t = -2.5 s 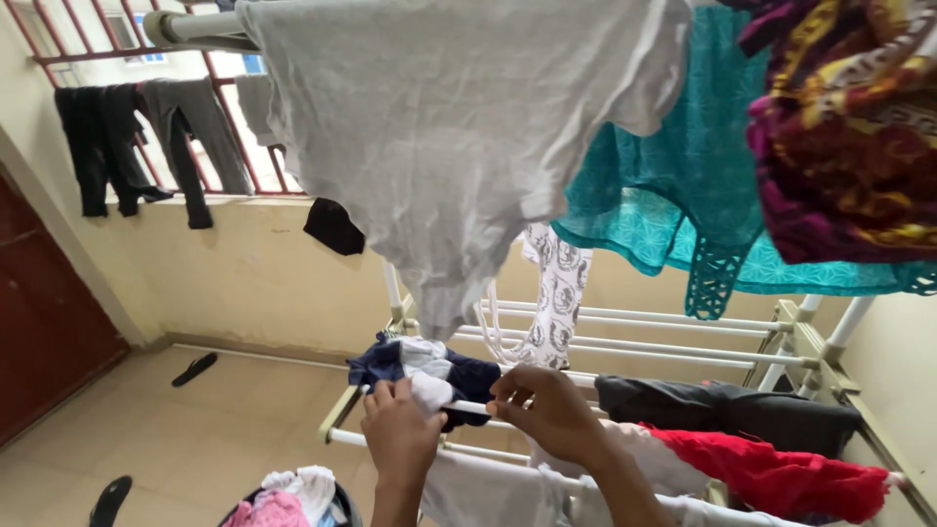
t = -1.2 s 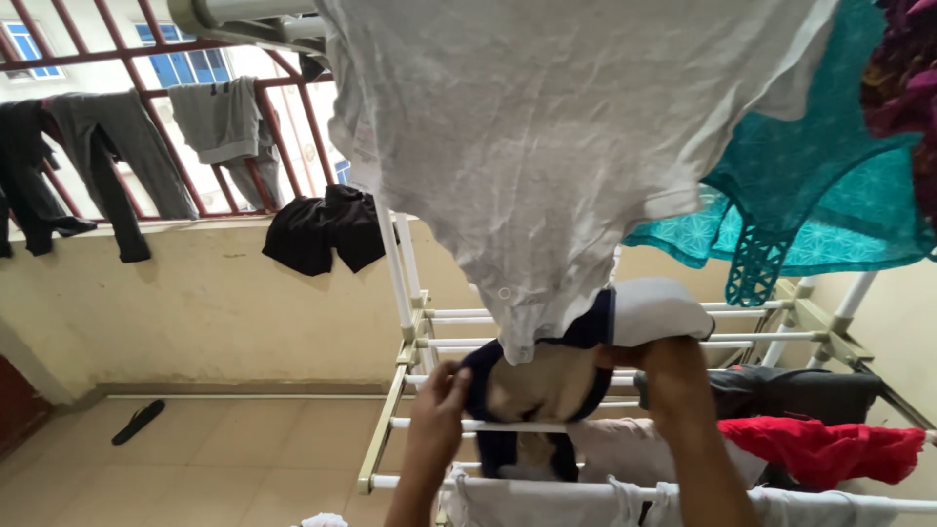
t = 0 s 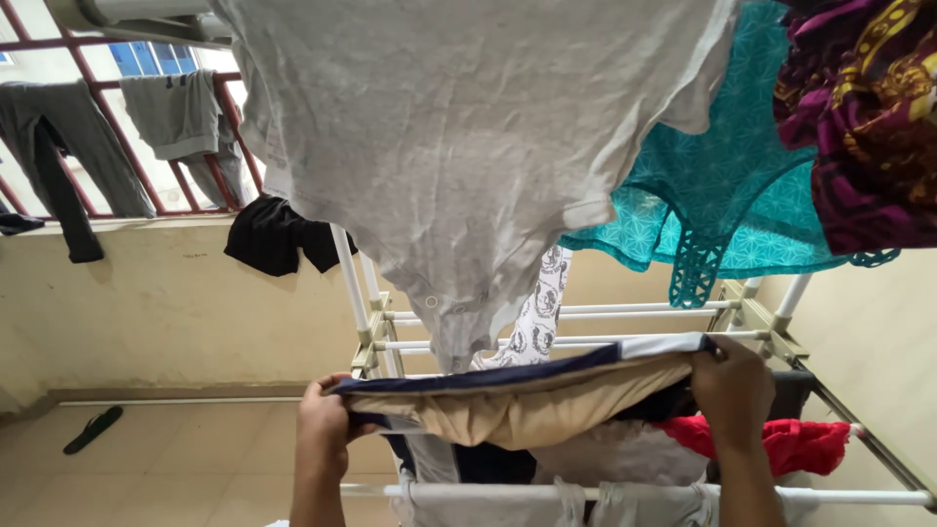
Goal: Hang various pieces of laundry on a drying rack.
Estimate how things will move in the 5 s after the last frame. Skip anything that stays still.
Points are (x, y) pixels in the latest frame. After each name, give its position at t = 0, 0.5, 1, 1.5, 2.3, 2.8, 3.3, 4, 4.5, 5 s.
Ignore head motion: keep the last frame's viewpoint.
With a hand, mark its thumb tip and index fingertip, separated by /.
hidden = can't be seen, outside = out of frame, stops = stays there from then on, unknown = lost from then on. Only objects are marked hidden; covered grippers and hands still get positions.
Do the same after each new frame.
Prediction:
navy, white and tan garment: (515, 403) (469, 401) (481, 404) (488, 396) (421, 407) (396, 413) (411, 409) (425, 393) (420, 433) (436, 450)
left hand: (340, 396)/(348, 375) (282, 398)/(295, 376) (338, 427)/(348, 421) (372, 484)/(375, 458) (305, 332)/(306, 334) (403, 336)/(390, 333) (439, 396)/(419, 367) (338, 372)/(348, 350) (335, 416)/(353, 403) (393, 472)/(391, 472)
right hand: (709, 348)/(700, 330) (645, 371)/(631, 338) (636, 315)/(614, 308) (603, 288)/(586, 274) (567, 340)/(562, 335) (436, 415)/(433, 367) (465, 363)/(467, 339) (569, 344)/(557, 327) (517, 415)/(524, 384) (503, 474)/(500, 476)

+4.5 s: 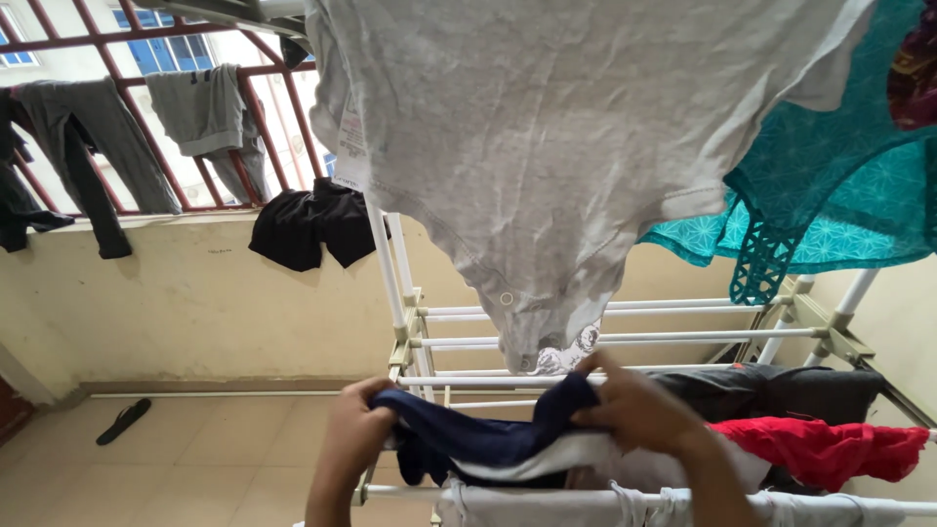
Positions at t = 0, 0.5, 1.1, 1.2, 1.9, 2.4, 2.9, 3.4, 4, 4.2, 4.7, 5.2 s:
navy, white and tan garment: (490, 436) (494, 451) (503, 454) (510, 454) (501, 460) (512, 449) (503, 439) stops
small white garment: (539, 509) (539, 509) (539, 509) (539, 509) (539, 509) (539, 509) (539, 509) (518, 503) (476, 505) (467, 506) (472, 508) (479, 517)
left hand: (389, 416)/(405, 402) (439, 472)/(436, 472) (466, 445)/(448, 456) (451, 427)/(439, 427) (399, 431)/(394, 436) (454, 406)/(444, 407) (458, 439)/(435, 454) (450, 468)/(436, 470) (385, 457)/(376, 457) (386, 469)/(378, 462) (395, 472)/(401, 462) (408, 473)/(403, 462)
right hand: (575, 416)/(579, 384) (554, 476)/(550, 477) (553, 466)/(570, 471) (567, 428)/(584, 438) (596, 415)/(604, 415) (576, 441)/(561, 408) (605, 445)/(602, 430) (585, 494)/(585, 480) (514, 506)/(499, 479) (494, 501)/(491, 472) (455, 490)/(455, 467) (460, 489)/(460, 466)

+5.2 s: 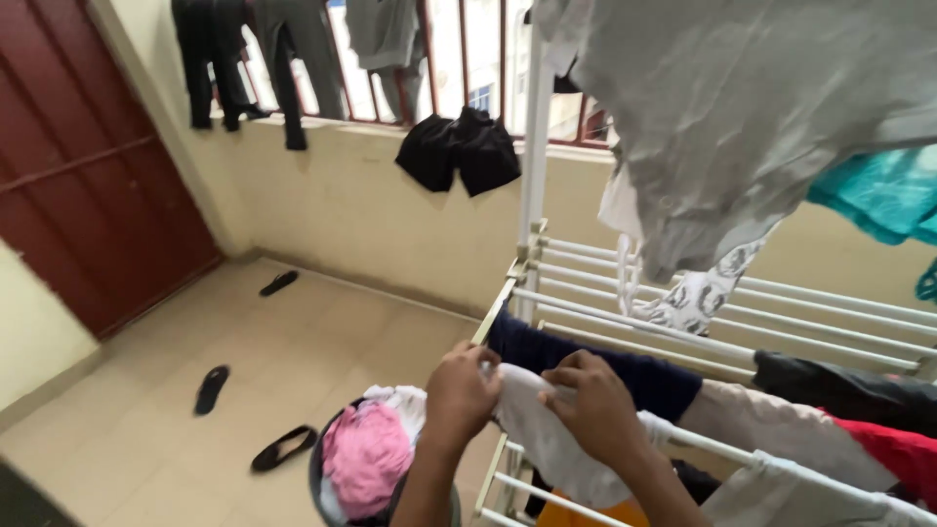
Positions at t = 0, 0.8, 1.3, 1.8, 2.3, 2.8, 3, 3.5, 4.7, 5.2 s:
pink T-shirt: (366, 457) (366, 457) (366, 457) (366, 457) (366, 457) (376, 457) (372, 464) (355, 454) (350, 417) (368, 410)
left hand: (498, 375)/(495, 365) (507, 425)/(490, 361) (504, 427)/(489, 358) (438, 402)/(452, 372) (381, 448)/(378, 439) (393, 499)/(391, 487) (391, 478)/(388, 467) (379, 445)/(371, 459) (306, 384)/(362, 381) (358, 403)/(379, 387)
right hand: (542, 400)/(545, 383) (545, 459)/(557, 391) (540, 460)/(556, 386) (485, 405)/(499, 362) (428, 375)/(437, 353) (388, 384)/(392, 373) (373, 414)/(379, 404) (387, 480)/(386, 463) (385, 383)/(381, 372) (389, 371)/(365, 381)

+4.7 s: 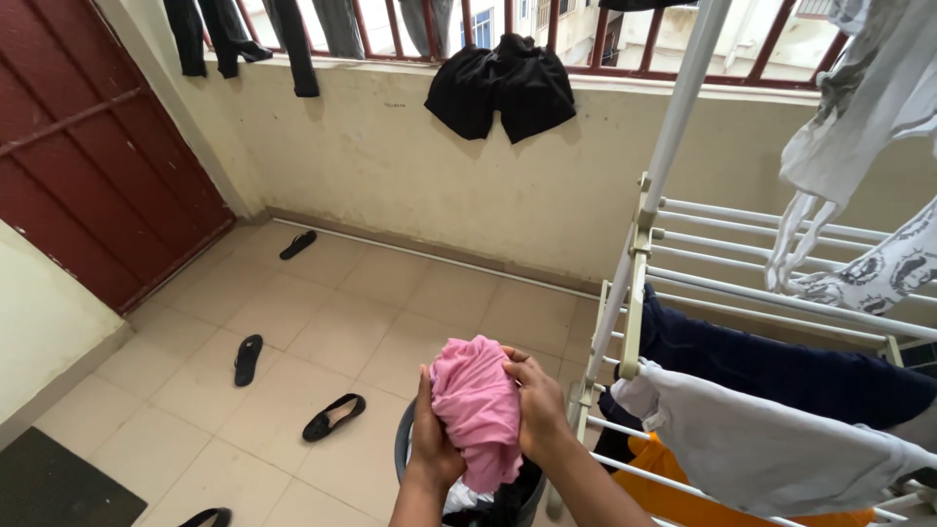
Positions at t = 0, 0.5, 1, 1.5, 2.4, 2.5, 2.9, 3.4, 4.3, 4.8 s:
pink T-shirt: (477, 405) (500, 398) (522, 430) (750, 471) outside outside outside outside outside outside
left hand: (421, 369)/(480, 362) (478, 387)/(496, 367) (548, 420)/(567, 404) (665, 480)/(669, 476) (925, 515)/(889, 477) (919, 498)/(884, 464) outside outside outside (798, 480)/(804, 461)
right hand: (508, 364)/(498, 351) (532, 355)/(491, 364) (576, 427)/(565, 402) (892, 388)/(862, 401) outside outside outside outside outside outside

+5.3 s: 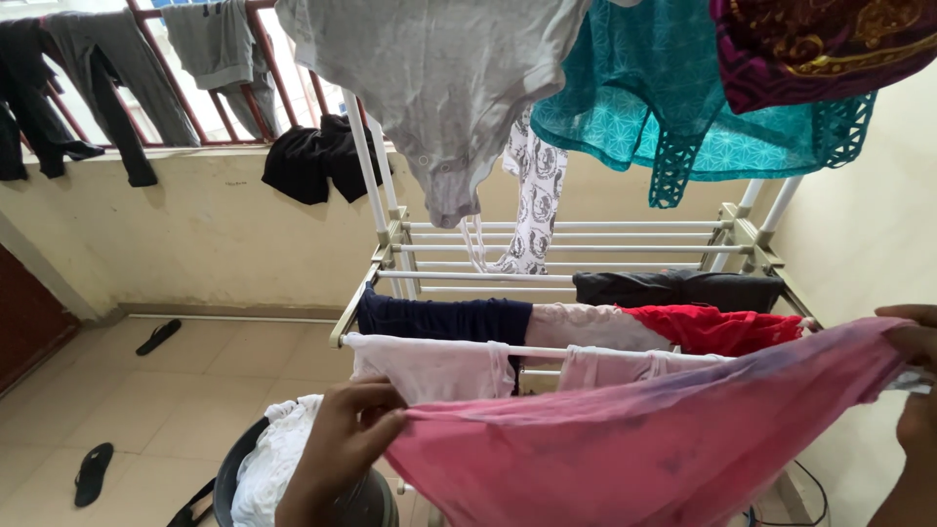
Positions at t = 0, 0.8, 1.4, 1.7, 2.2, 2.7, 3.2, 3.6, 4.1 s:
pink T-shirt: (637, 439) (655, 468) (597, 432) (569, 416) (590, 325) (586, 227) (535, 154) (505, 217) (468, 286)
left hand: (398, 418)/(399, 417) (453, 459)/(443, 434) (413, 338)/(410, 328) (395, 310)/(398, 312) (433, 269)/(448, 249) (465, 220)/(464, 129) (418, 147)/(425, 125) (409, 206)/(383, 176) (373, 268)/(371, 248)

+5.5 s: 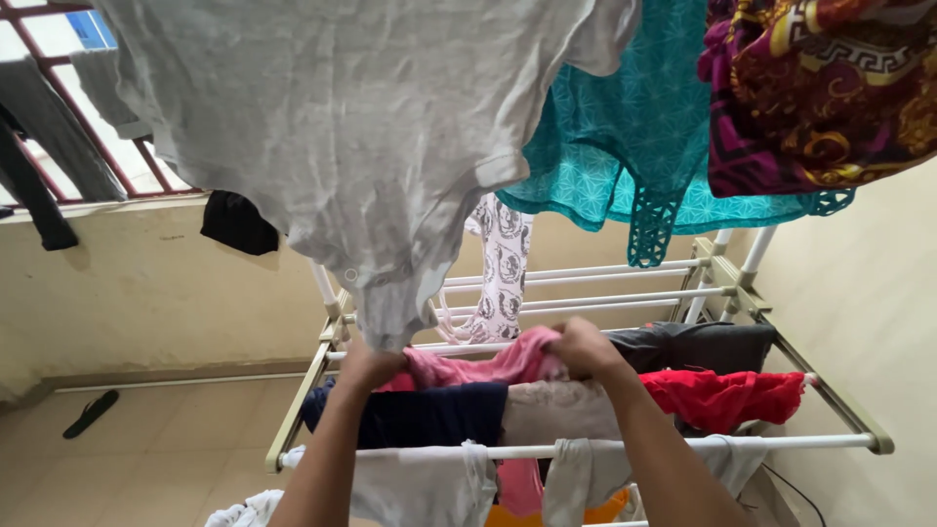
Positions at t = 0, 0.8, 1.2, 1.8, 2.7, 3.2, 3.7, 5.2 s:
pink T-shirt: (476, 367) (460, 338) (458, 364) (454, 361) (461, 350) stops
left hand: (410, 354)/(410, 351) (374, 331)/(357, 310) (400, 349)/(379, 357) (376, 375)/(362, 351) (407, 467)/(384, 412) outside/(383, 506) outside outside
right hand: (544, 343)/(549, 346) (535, 297)/(548, 267) (517, 359)/(531, 334) (561, 340)/(557, 338) (478, 428)/(491, 404) (478, 427)/(493, 426) (400, 425)/(398, 404) outside

